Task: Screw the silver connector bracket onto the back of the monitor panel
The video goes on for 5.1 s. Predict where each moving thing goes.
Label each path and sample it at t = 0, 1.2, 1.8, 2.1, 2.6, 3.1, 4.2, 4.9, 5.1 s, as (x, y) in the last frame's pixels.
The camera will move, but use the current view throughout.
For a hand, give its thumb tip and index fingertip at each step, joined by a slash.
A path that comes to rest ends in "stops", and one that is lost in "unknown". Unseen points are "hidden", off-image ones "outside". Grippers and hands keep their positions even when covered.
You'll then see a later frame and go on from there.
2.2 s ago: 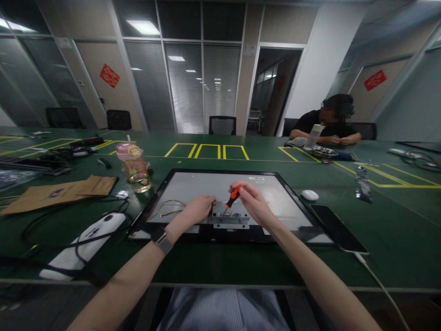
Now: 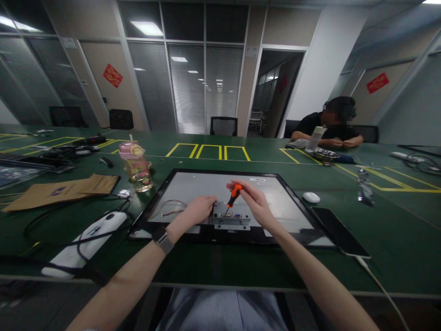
right hand: (241, 191)/(233, 182) (240, 194)/(231, 184) (238, 195)/(232, 182) (239, 195)/(230, 185) (241, 194)/(233, 179) (241, 194)/(233, 180) (241, 192)/(236, 192) (241, 190)/(232, 185) (240, 192)/(234, 187)

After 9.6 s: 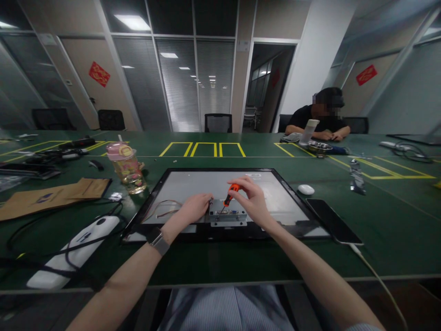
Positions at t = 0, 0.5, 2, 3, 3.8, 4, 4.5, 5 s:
orange and black screwdriver: (229, 197) (228, 197) (226, 196) (228, 198) (228, 198) (229, 195) (229, 196) (250, 194)
right hand: (230, 192)/(226, 183) (232, 190)/(227, 183) (232, 191)/(226, 179) (231, 192)/(227, 185) (228, 194)/(225, 186) (235, 191)/(227, 180) (236, 195)/(231, 178) (250, 187)/(253, 176)

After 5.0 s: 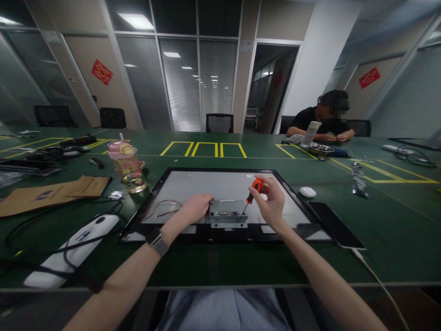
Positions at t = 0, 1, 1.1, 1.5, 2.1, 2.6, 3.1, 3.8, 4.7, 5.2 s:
right hand: (251, 188)/(255, 178) (257, 183)/(250, 182) (259, 182)/(249, 179) (259, 183)/(248, 183) (258, 185)/(253, 186) (255, 191)/(246, 178) (248, 192)/(249, 185) (257, 186)/(248, 176) (259, 187)/(251, 176) (255, 188)/(249, 175)

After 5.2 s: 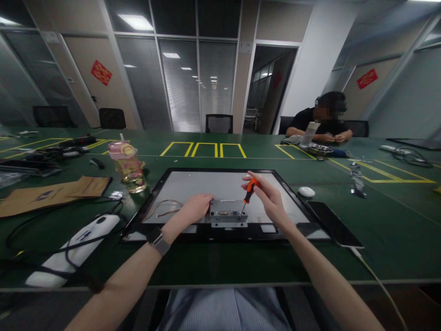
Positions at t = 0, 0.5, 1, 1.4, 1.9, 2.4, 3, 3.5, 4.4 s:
right hand: (255, 188)/(248, 175) (255, 187)/(248, 178) (249, 190)/(247, 182) (251, 189)/(248, 177) (250, 190)/(246, 181) (250, 188)/(249, 183) (257, 185)/(252, 185) (259, 183)/(251, 182) (257, 185)/(248, 181)

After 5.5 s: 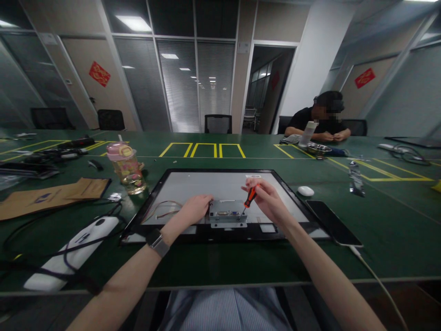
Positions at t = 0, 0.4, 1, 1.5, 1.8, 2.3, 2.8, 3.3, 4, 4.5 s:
right hand: (256, 186)/(252, 187) (257, 185)/(252, 186) (258, 184)/(251, 184) (260, 182)/(253, 182) (255, 184)/(247, 177) (255, 184)/(248, 180) (255, 186)/(252, 186) (246, 195)/(243, 180) (248, 194)/(244, 181) (256, 187)/(257, 174)

